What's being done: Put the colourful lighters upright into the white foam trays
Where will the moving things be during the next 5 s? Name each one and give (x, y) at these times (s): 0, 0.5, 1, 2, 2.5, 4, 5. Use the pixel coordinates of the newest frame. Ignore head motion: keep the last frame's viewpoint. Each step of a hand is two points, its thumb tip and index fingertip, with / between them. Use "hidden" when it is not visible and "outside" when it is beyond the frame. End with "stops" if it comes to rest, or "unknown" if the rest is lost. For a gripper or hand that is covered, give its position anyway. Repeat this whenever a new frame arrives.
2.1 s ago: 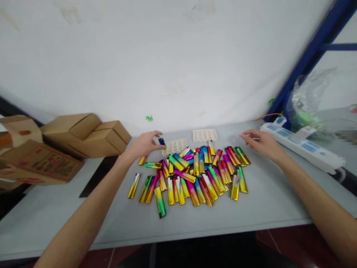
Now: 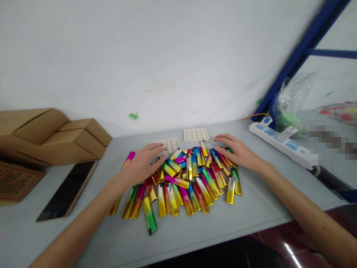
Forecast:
green and gold lighter: hidden hidden hidden (235, 157) (237, 150) (186, 156) (161, 160)
left hand: (168, 157)/(169, 150) (170, 171)/(174, 154) (177, 172)/(179, 153) (170, 172)/(172, 156) (169, 172)/(171, 157) (179, 153)/(185, 156) (170, 152)/(162, 170)
right hand: (216, 149)/(211, 141) (208, 156)/(200, 148) (210, 151)/(202, 147) (229, 149)/(229, 147) (233, 147)/(233, 147) (188, 153)/(181, 149) (206, 143)/(204, 128)

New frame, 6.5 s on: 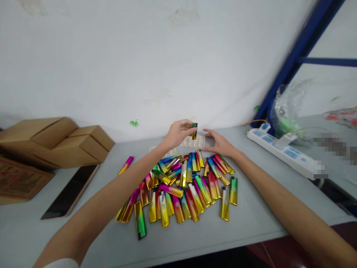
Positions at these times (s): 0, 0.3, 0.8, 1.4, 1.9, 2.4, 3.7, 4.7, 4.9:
green and gold lighter: (195, 132) (202, 132) stops
green and gold lighter: (233, 191) (233, 191) (233, 191) (233, 191) (233, 191) (235, 195) (217, 162) (169, 163) (168, 163)
left hand: (200, 130)/(196, 128) (207, 130)/(204, 127) (205, 133)/(203, 131) (234, 173)/(231, 168) (248, 203)/(236, 175) (242, 179)/(243, 178) (224, 169)/(225, 161) (178, 156)/(170, 172) (176, 158)/(170, 172)

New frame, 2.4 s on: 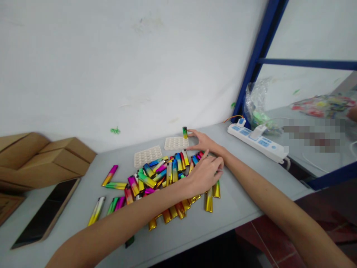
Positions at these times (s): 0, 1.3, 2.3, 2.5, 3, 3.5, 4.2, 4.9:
green and gold lighter: (216, 188) (194, 159) (150, 168) (150, 168) (152, 164) (176, 134) (185, 134) (185, 134)
left hand: (223, 172)/(223, 171) (200, 166)/(202, 157) (159, 160)/(153, 176) (157, 161)/(153, 176) (161, 158)/(158, 170) (181, 135)/(179, 136) (188, 134)/(186, 130) (189, 136)/(183, 134)

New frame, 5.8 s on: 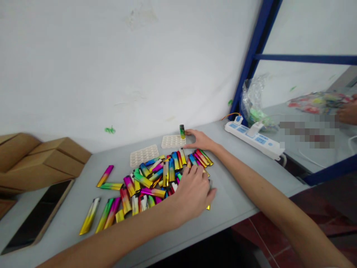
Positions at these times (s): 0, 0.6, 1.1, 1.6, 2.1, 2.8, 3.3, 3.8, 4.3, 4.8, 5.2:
silver and gold lighter: (209, 196) (193, 174) (160, 167) (155, 169) (157, 168) (161, 148) (180, 136) (182, 136) (182, 134) stops
left hand: (216, 189)/(205, 182) (204, 167)/(201, 173) (161, 156)/(158, 180) (158, 159)/(153, 179) (159, 162)/(155, 179) (164, 143)/(170, 141) (185, 133)/(180, 131) (186, 132)/(181, 133) (186, 133)/(180, 133) (186, 136)/(181, 137) (184, 137)/(181, 136)

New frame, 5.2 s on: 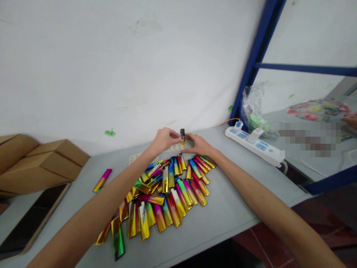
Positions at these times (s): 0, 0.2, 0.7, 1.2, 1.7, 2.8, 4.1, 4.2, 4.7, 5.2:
red and gold lighter: (203, 164) (203, 164) (207, 165) (205, 164) (172, 157) (148, 176) (174, 138) (178, 138) (183, 141) (184, 142)
left hand: (184, 142)/(181, 141) (191, 155)/(190, 155) (208, 169)/(206, 165) (203, 162)/(206, 165) (181, 160)/(180, 153) (156, 168)/(150, 186) (179, 142)/(177, 137) (183, 140)/(179, 135) (187, 141)/(183, 137) (188, 143)/(180, 142)
right hand: (182, 152)/(182, 136) (184, 151)/(183, 136) (185, 150)/(183, 135) (189, 143)/(183, 135) (183, 152)/(183, 136) stops

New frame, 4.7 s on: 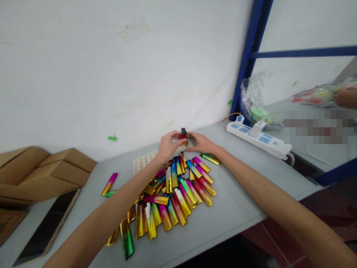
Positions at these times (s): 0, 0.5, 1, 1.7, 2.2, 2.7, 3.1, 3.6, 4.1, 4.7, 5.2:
green and gold lighter: (211, 159) (211, 159) (211, 159) (213, 160) (181, 163) (167, 168) (161, 174) (162, 175) (171, 145) (182, 143) (184, 144)
left hand: (188, 140)/(184, 137) (189, 142)/(181, 142) (203, 160)/(198, 159) (220, 165)/(209, 155) (188, 169)/(191, 160) (173, 168)/(174, 165) (163, 162)/(161, 184) (164, 162)/(163, 184) (174, 145)/(179, 142) (185, 142)/(180, 142) (189, 142)/(184, 143)

